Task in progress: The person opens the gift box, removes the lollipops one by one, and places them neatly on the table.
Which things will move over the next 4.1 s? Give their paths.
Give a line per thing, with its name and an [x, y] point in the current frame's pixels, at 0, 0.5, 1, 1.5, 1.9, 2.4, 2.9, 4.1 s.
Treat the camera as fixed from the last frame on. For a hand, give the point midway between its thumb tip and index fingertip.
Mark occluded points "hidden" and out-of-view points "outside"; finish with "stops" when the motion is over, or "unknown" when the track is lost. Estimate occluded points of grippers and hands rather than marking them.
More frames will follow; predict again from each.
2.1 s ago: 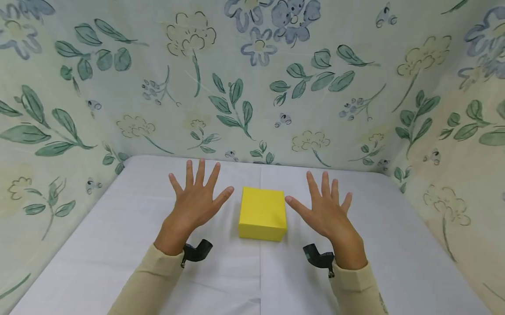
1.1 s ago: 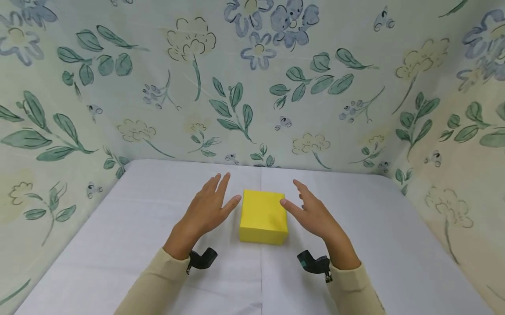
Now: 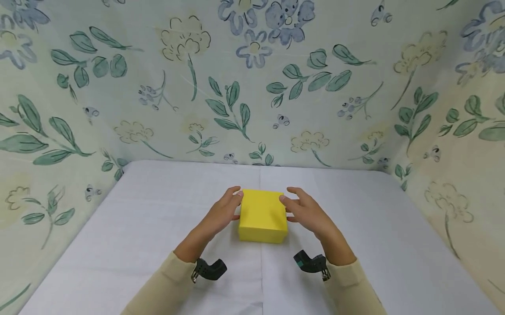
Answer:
yellow gift box lid: [263, 211] [263, 210] [261, 208] [251, 203] [226, 195] [206, 192] [207, 181] [193, 197]
left hand: [246, 189] [247, 190] [246, 188] [234, 179] [210, 169] [194, 170] [187, 168] [175, 201]
right hand: [286, 192] [285, 191] [285, 188] [279, 183] [254, 176] [237, 172] [230, 174] [207, 206]

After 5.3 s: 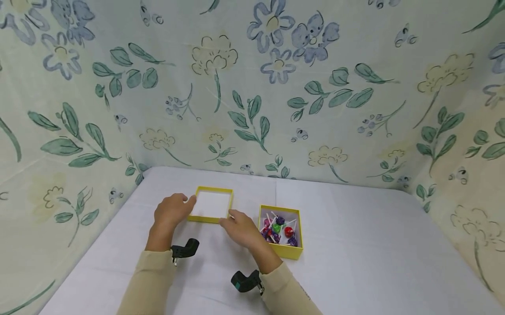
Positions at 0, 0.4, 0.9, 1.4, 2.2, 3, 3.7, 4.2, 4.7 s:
purple lollipop: [280, 220] [280, 220] [280, 220] [280, 220] [280, 220] hidden hidden [279, 213] [281, 204]
left hand: [193, 200] [204, 193] [227, 196] [253, 201] [266, 211] stops
right hand: [228, 214] [234, 205] [251, 192] [268, 194] [281, 203] [275, 214] [280, 210] [288, 204] [297, 194]

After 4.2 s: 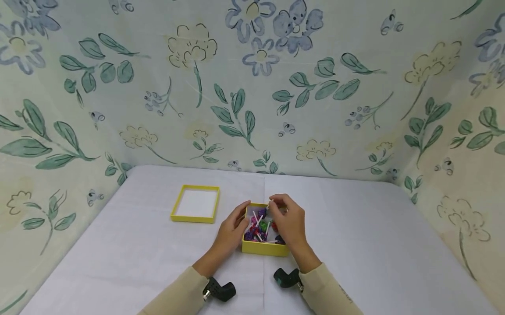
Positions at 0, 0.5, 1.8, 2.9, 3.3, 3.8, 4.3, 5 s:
purple lollipop: [264, 212] [266, 201] [296, 202] [302, 212] [303, 213] [303, 215] stops
right hand: [274, 201] [282, 191] [318, 196] [325, 208] [325, 210] [326, 213] [326, 215] [325, 204]

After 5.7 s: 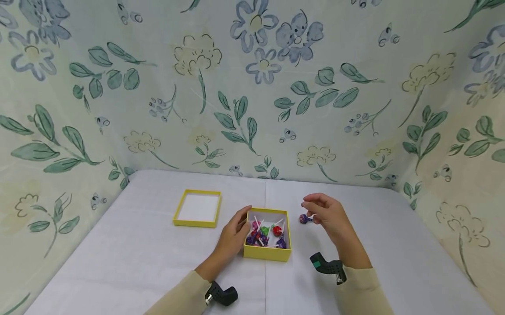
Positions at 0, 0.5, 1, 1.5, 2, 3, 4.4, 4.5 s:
red lollipop: [277, 231] [277, 231] [277, 231] [277, 231] [277, 231] [280, 225] [286, 218] [286, 218]
right hand: [307, 201] [295, 213] [289, 224] [284, 233] [283, 232] [291, 215] [308, 216] [308, 216]

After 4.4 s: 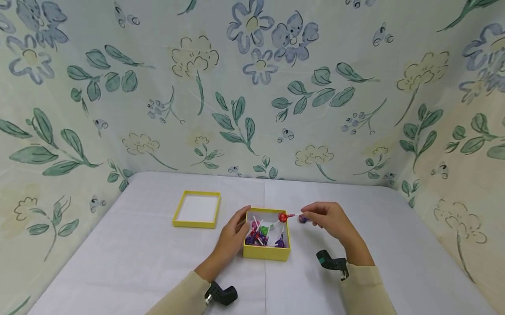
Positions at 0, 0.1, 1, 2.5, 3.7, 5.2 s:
red lollipop: [285, 217] [285, 217] [295, 211] [304, 224] stops
right hand: [307, 214] [307, 214] [319, 207] [326, 220] [327, 227] [327, 218]

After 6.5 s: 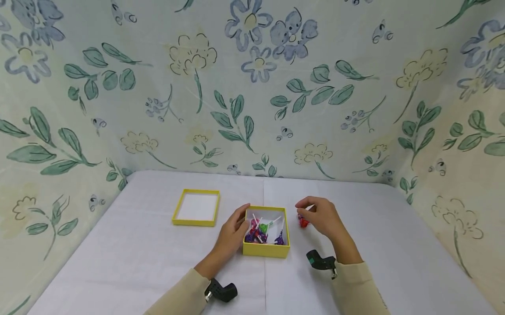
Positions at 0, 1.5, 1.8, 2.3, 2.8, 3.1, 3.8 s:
right hand: [301, 209] [274, 222] [270, 227] stops

